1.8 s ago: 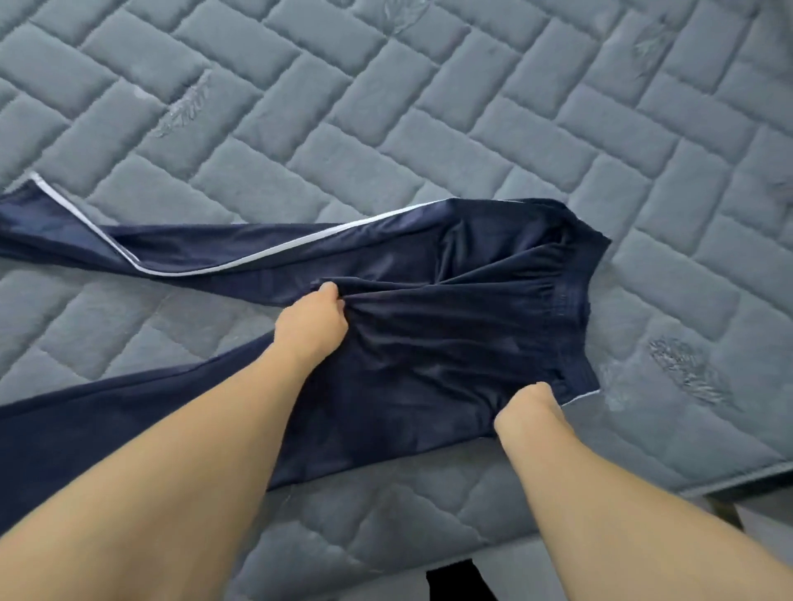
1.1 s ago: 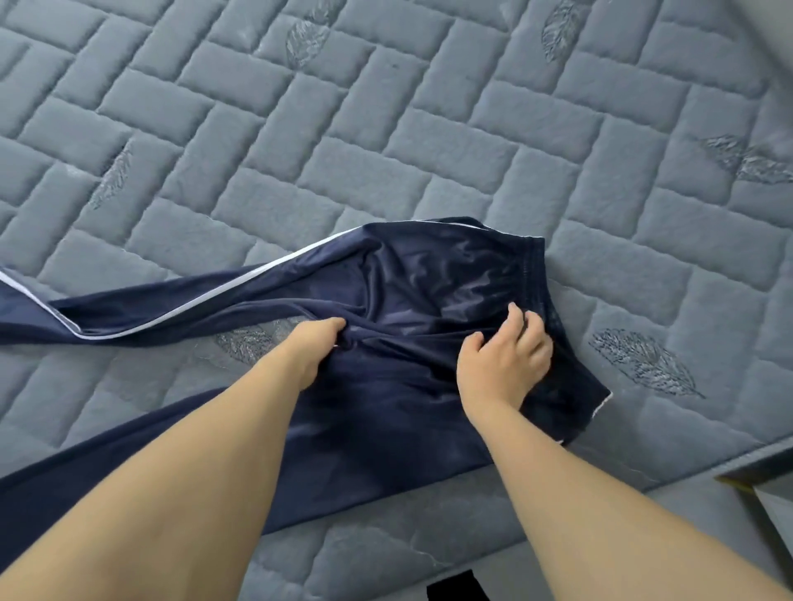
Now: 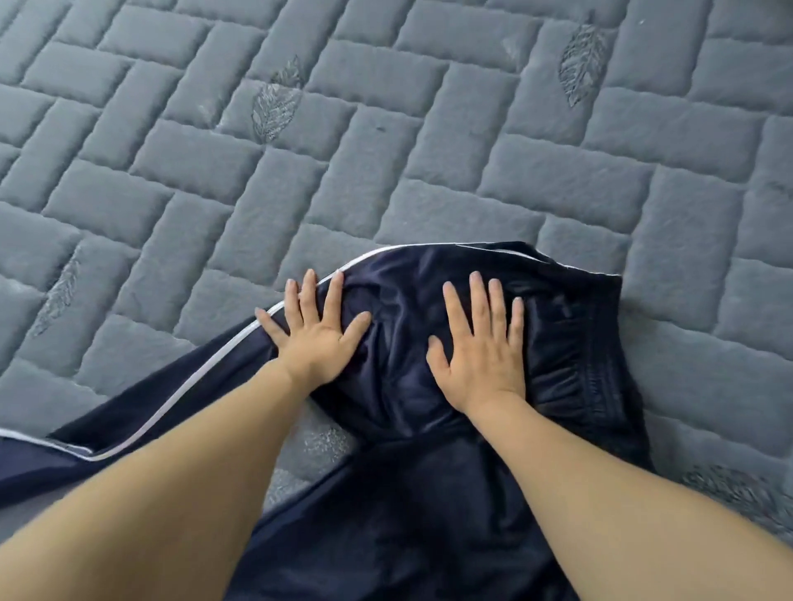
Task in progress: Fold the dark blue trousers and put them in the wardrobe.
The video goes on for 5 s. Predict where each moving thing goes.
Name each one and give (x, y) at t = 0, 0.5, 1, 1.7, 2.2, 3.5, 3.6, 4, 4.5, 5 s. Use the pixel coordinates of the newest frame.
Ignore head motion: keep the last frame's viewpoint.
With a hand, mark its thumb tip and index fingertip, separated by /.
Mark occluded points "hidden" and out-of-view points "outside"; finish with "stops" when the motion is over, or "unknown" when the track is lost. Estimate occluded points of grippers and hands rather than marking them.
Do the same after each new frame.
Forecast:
dark blue trousers with white stripes: (403, 446) (396, 444) (408, 432) (372, 464) (209, 584) (358, 486) (363, 483) (371, 439) (359, 409) (294, 456)
left hand: (366, 315)/(337, 273) (364, 314)/(341, 270) (194, 371)/(197, 363) (133, 395)/(122, 392) outside (172, 377)/(163, 344) (173, 360)/(156, 323) (196, 330)/(190, 300) (208, 309)/(192, 272) outside
right hand: (435, 341)/(456, 287) (439, 341)/(455, 288) (319, 369)/(341, 320) (323, 380)/(338, 322) (52, 460)/(22, 427) (337, 346)/(345, 307) (335, 341)/(349, 321) (349, 274)/(350, 219) (322, 309)/(314, 255) (179, 318)/(175, 278)

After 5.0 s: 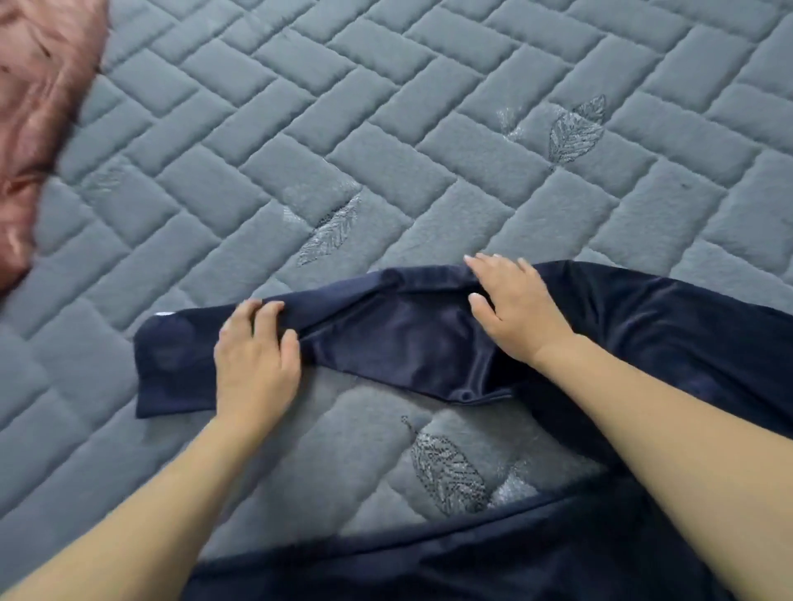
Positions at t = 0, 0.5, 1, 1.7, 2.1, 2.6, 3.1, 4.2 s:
dark blue trousers with white stripes: (601, 477) (521, 428) (462, 388) (571, 390) (596, 453) (581, 462) (623, 442) (567, 570)
left hand: (288, 332)/(276, 309) (202, 296)/(181, 301) (97, 234)/(86, 244) (233, 386)/(246, 375) (488, 386)/(448, 307) (547, 439)/(527, 303) (557, 395)/(531, 273) outside
right hand: (474, 297)/(472, 258) (362, 333)/(387, 322) (351, 268)/(369, 274) (448, 420)/(470, 424) (650, 303)/(692, 303) (655, 280)/(697, 279) (694, 369)/(714, 322) outside

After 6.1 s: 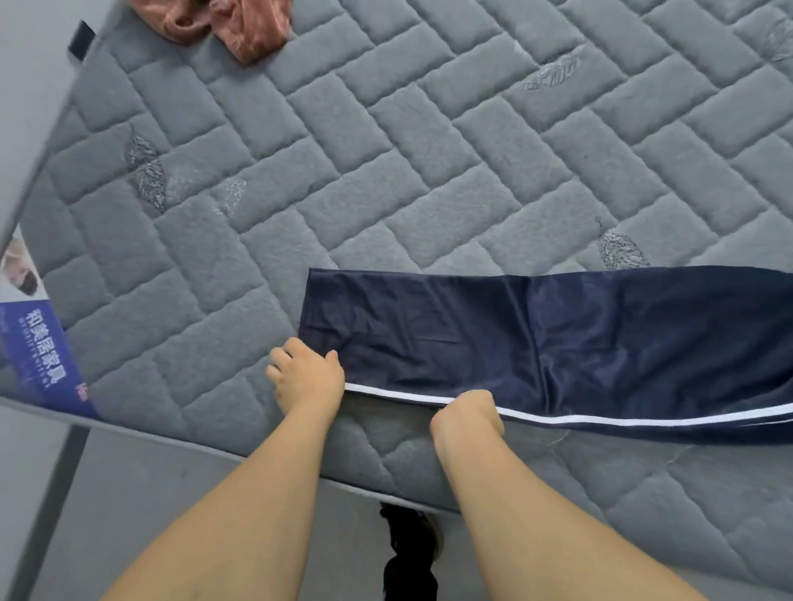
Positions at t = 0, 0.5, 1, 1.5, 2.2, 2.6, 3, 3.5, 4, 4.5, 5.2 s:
dark blue trousers with white stripes: (663, 347) (641, 345) (668, 338) (644, 349) (639, 353) (707, 322) (762, 364) (769, 380) (761, 362) outside (758, 360)
left hand: (329, 352)/(293, 348) (337, 324)/(302, 297) (493, 343)/(486, 294) (549, 351)/(520, 294) (754, 393)/(750, 344) outside outside outside outside outside (742, 349)/(720, 307)
right hand: (457, 404)/(464, 401) (475, 317)/(515, 298) (553, 307)/(578, 279) (667, 325)/(701, 304) outside outside outside outside outside outside outside

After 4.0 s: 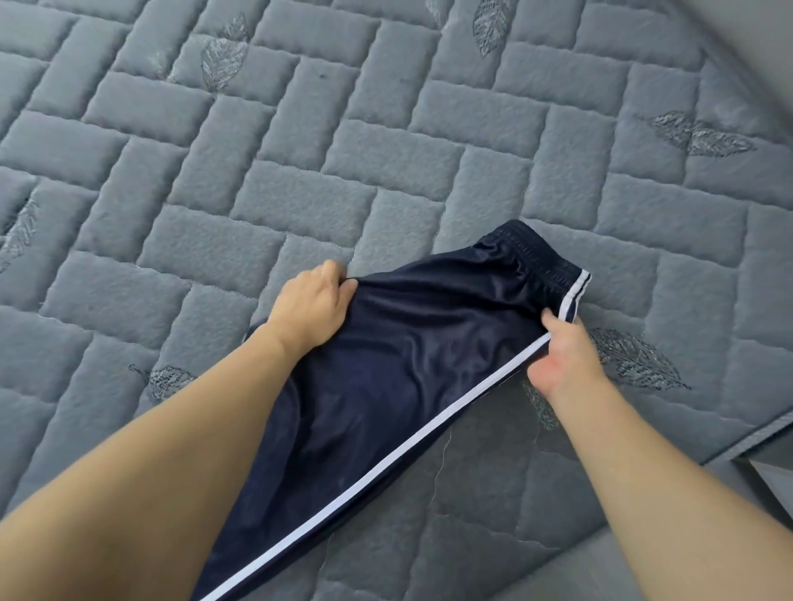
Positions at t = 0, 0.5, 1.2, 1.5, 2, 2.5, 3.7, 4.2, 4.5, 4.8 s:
dark blue trousers with white stripes: (328, 415) (377, 398) (329, 413) (318, 413) (119, 554) outside (215, 482) (375, 392) (438, 364) (436, 362)
left hand: (353, 277)/(336, 288) (456, 249)/(442, 270) (319, 405)/(296, 365) (141, 498)/(111, 466) outside outside outside/(4, 530) (388, 245)/(381, 267) (493, 207)/(482, 229) (490, 219)/(474, 234)
right hand: (535, 312)/(540, 295) (541, 277)/(534, 291) (379, 377)/(402, 335) (258, 473)/(271, 421) outside outside (111, 600)/outside (488, 343)/(473, 329) (587, 297)/(577, 291) (571, 307)/(582, 301)

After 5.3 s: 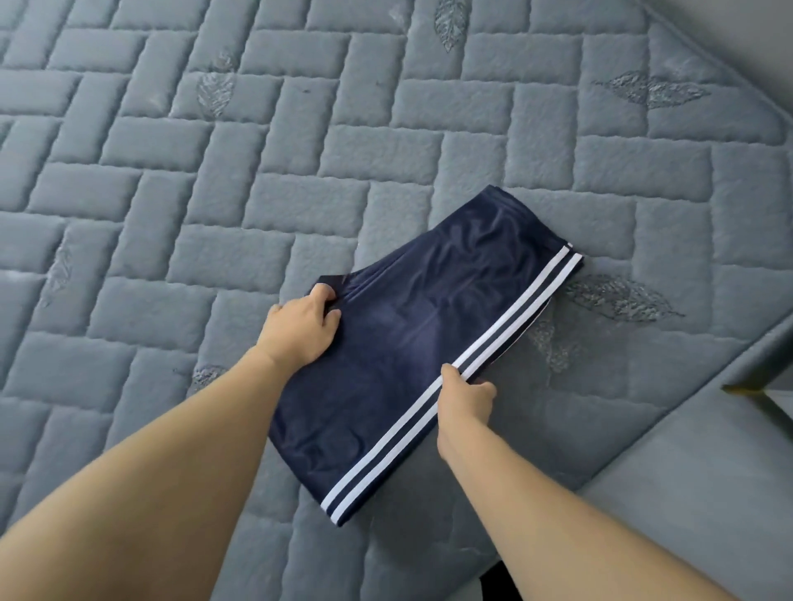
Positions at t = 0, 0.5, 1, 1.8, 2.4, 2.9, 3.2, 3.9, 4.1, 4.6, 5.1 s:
dark blue trousers with white stripes: (409, 341) (390, 341) (397, 335) (458, 267) (472, 269) (467, 256) (465, 261) (473, 263) (473, 268) (468, 269) (505, 276)
left hand: (335, 307)/(329, 298) (254, 383)/(244, 377) (246, 341)/(244, 330) (436, 170)/(431, 168) (454, 162)/(441, 168) (498, 301)/(464, 258) (475, 311)/(449, 264) (388, 243)/(343, 245) (363, 246)/(356, 252) (444, 196)/(414, 208) (501, 203)/(489, 210)
right hand: (449, 367)/(468, 379) (336, 473)/(338, 479) (371, 461)/(414, 458) (535, 261)/(539, 265) (569, 232)/(565, 260) (550, 248)/(554, 280) (541, 255)/(559, 280) (460, 370)/(464, 355) (466, 381)/(466, 365) (529, 256)/(513, 282) (577, 238)/(569, 253)

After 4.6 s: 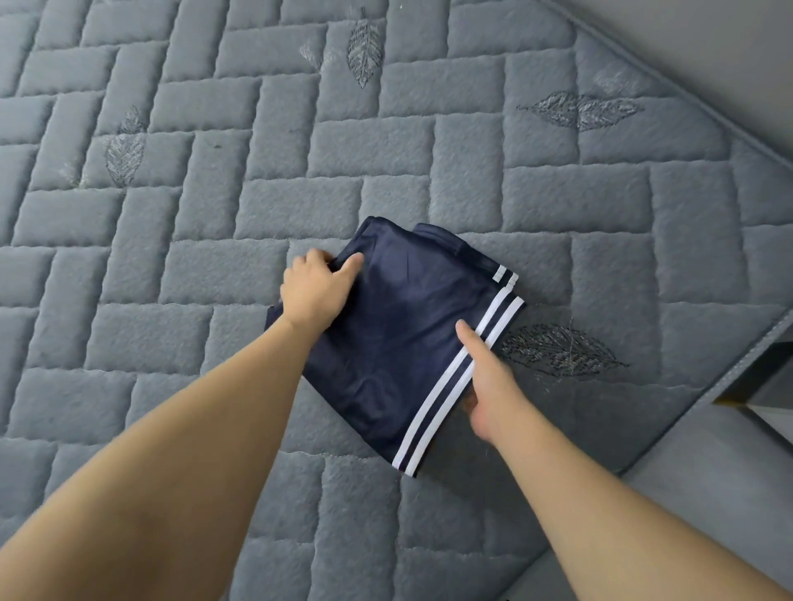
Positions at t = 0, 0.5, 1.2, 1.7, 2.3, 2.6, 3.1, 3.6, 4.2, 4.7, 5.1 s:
dark blue trousers with white stripes: (396, 328) (433, 340) hidden hidden hidden hidden hidden hidden hidden hidden hidden
left hand: (359, 255)/(335, 265) (409, 267)/(401, 272) unknown
right hand: (445, 324)/(442, 342) (489, 306)/(490, 315) unknown

